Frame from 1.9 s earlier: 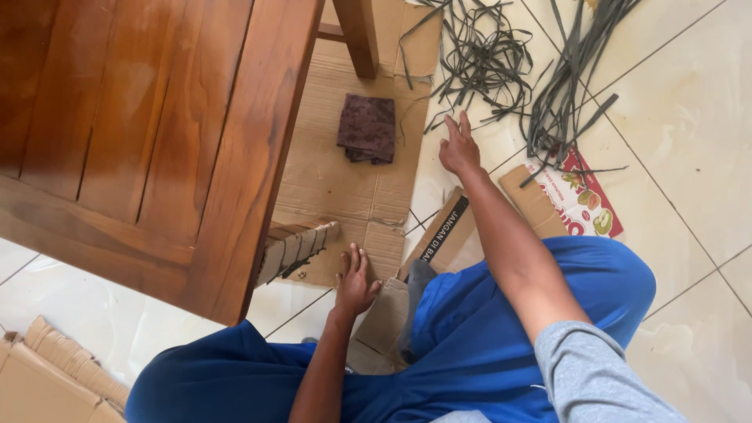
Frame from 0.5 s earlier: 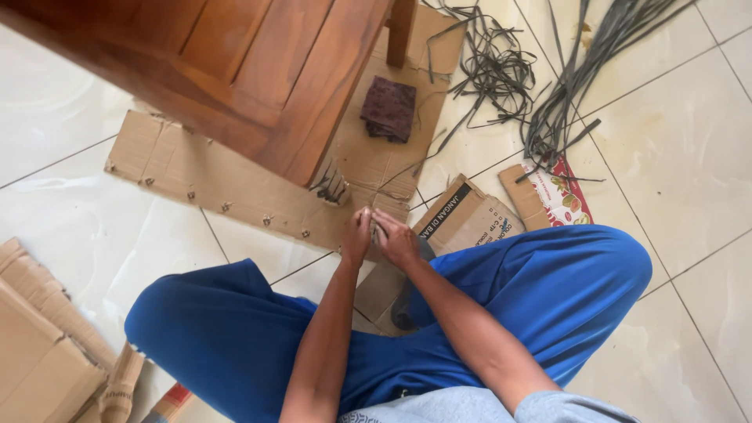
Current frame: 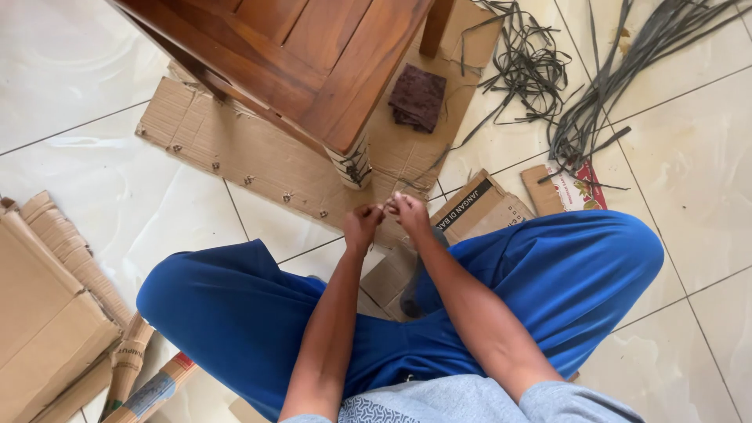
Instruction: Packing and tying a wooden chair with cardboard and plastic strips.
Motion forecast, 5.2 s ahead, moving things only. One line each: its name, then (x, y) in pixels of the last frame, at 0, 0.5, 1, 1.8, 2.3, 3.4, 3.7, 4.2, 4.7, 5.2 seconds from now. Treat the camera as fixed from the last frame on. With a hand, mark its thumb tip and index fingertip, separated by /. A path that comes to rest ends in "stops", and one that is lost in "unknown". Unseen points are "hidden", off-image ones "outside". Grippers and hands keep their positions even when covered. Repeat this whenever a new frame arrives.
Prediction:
short black plastic strip: (402, 190) (395, 194) (363, 176) (364, 191) (367, 188) (362, 200) stops
left hand: (380, 205)/(381, 208) (369, 224)/(369, 228) (347, 189)/(338, 185) (347, 193)/(340, 175) (330, 210)/(322, 210) (359, 206)/(359, 210) (362, 210)/(361, 214) (362, 214)/(363, 214) (359, 219)/(355, 216) (343, 197)/(353, 203)
right hand: (396, 195)/(390, 200) (414, 173)/(408, 173) (379, 155)/(375, 152) (376, 169)/(368, 170) (380, 168)/(381, 174) (363, 225)/(364, 223) (361, 231)/(362, 230) (359, 204)/(361, 199) stops

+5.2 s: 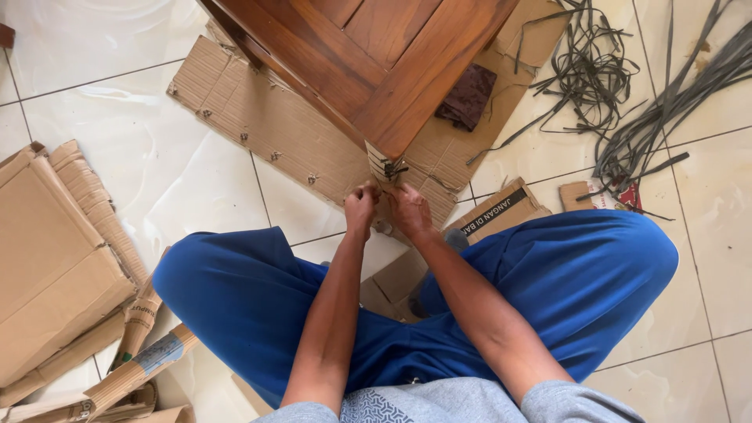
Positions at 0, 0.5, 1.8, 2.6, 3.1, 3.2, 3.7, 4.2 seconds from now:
left hand: (369, 182)/(377, 189) (377, 195)/(379, 188) (375, 197)/(375, 194) (366, 185)/(363, 187) (363, 188)/(364, 186) (366, 192)/(368, 187) (390, 196)/(391, 193) (389, 198)/(389, 195)
right hand: (389, 194)/(388, 191) (387, 190)/(390, 188) (393, 193)/(395, 186) (403, 180)/(408, 177) (406, 181)/(411, 181) (406, 183)/(411, 183) (393, 203)/(393, 206) (392, 186)/(394, 188)

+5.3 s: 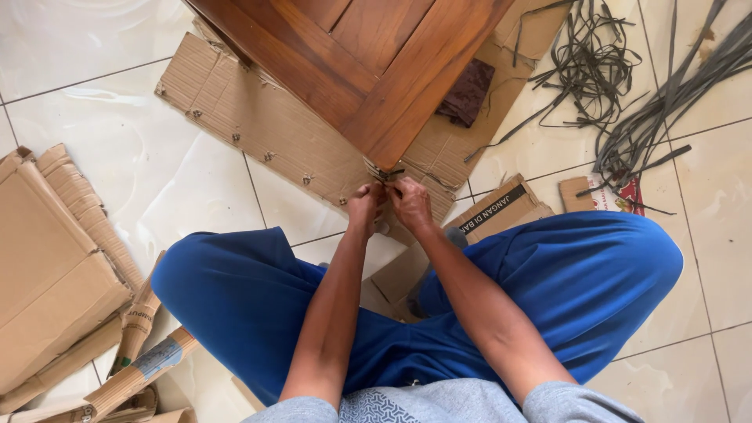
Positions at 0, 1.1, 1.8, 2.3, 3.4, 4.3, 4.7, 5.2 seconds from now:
left hand: (378, 183)/(382, 187) (381, 180)/(386, 186) (385, 188)/(385, 183) (383, 184)/(379, 181) (374, 179)/(377, 179) (373, 187)/(371, 180) (374, 194)/(373, 188) (382, 213)/(383, 207)
right hand: (390, 188)/(388, 183) (389, 184)/(392, 179) (392, 185)/(390, 181) (390, 184)/(393, 179) (384, 183)/(381, 183) (436, 149)/(427, 143) (432, 173)/(428, 172) (443, 181)/(460, 161)

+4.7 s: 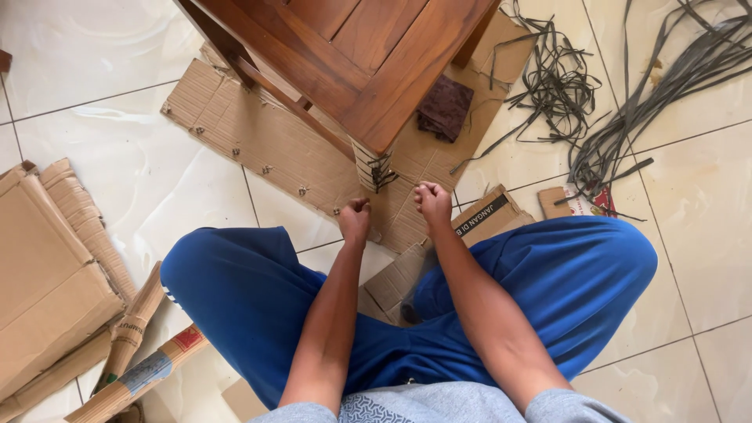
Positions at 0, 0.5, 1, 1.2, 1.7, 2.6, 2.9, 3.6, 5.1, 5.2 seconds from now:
wooden chair: (350, 53) (350, 53) (350, 53) (350, 53) (350, 53) (340, 27) (322, 20) outside (210, 85) (210, 85)
short black plastic strip: (496, 143) (497, 151) (462, 158) (459, 154) (484, 140) (462, 138) (462, 138) (462, 138) (462, 138) (486, 57)
left hand: (367, 204)/(366, 199) (375, 223)/(376, 217) (365, 204)/(362, 206) (364, 205)/(360, 209) (311, 155)/(311, 153) outside outside outside (422, 256)/(409, 239) (468, 248)/(472, 235)
right hand: (422, 184)/(419, 183) (433, 192)/(449, 173) (419, 207)/(419, 201) (420, 208)/(422, 201) (440, 172)/(464, 157) (408, 113)/(463, 81) (382, 93)/(438, 59) (392, 75)/(451, 33) (476, 132)/(478, 120) (469, 138)/(469, 126)

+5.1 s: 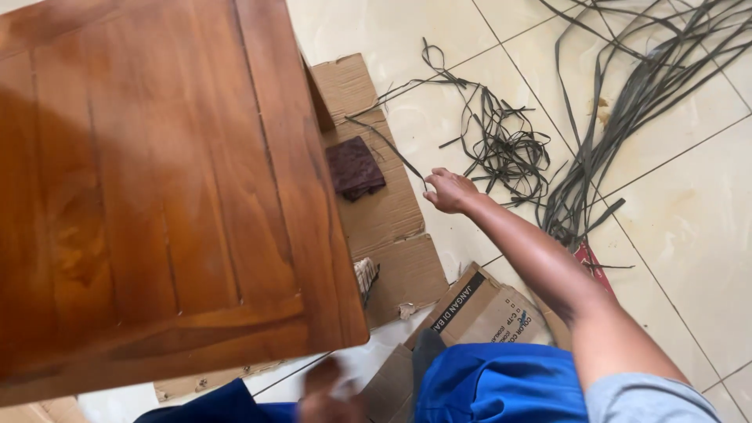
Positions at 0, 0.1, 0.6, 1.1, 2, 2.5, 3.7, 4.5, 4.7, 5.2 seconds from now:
short black plastic strip: (390, 146) (392, 147) (402, 133) (411, 101) hidden hidden hidden hidden hidden hidden
tangled pile of short black plastic strips: (505, 147) (505, 147) (505, 147) (512, 141) (522, 175) (512, 202) stops
folded cardboard strip with red and blue print: outside outside outside outside outside outside outside outside outside (266, 311)
left hand: (354, 370)/(337, 354) (418, 336)/(419, 323) (433, 293)/(410, 240) (442, 291)/(412, 238) (423, 297)/(409, 248) (401, 355)/(395, 332) outside outside outside outside
right hand: (423, 194)/(426, 180) (421, 198)/(420, 185) (445, 150)/(444, 149) (451, 96)/(464, 76) (509, 230)/(505, 224) (488, 274)/(482, 263) outside outside outside outside

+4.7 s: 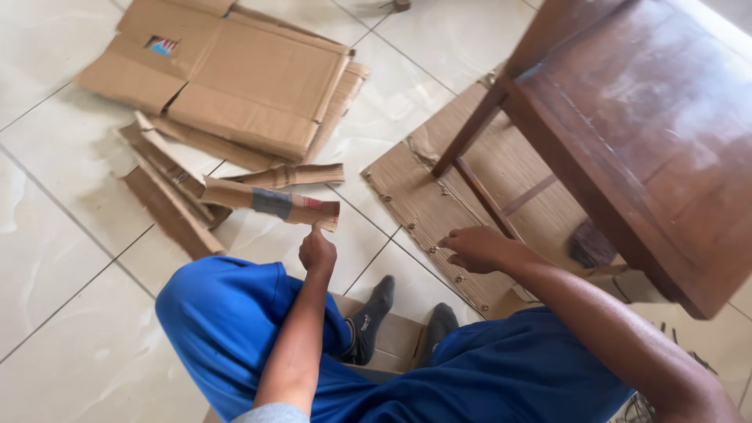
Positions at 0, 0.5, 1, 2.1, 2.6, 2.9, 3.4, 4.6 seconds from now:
folded cardboard strip with red and blue print: (270, 202) (518, 194) (576, 271) (509, 252) (410, 221) (399, 209) (393, 216) (391, 197)
folded cardboard strip with green print: (284, 176) (284, 176) (284, 176) (284, 176) (284, 176) (284, 176) (336, 151) (475, 232)
left hand: (324, 241)/(317, 224) (484, 217)/(487, 209) (555, 255)/(568, 247) (504, 221)/(514, 209) (366, 188)/(360, 181) (333, 185)/(329, 177) (356, 143)/(359, 139) (483, 243)/(481, 228)
right hand: (452, 263)/(441, 246) (486, 247)/(484, 219) (533, 285)/(532, 270) (484, 277)/(504, 259) (418, 260)/(428, 247) (408, 262)/(416, 240) (415, 262)/(418, 248) (508, 247)/(505, 244)

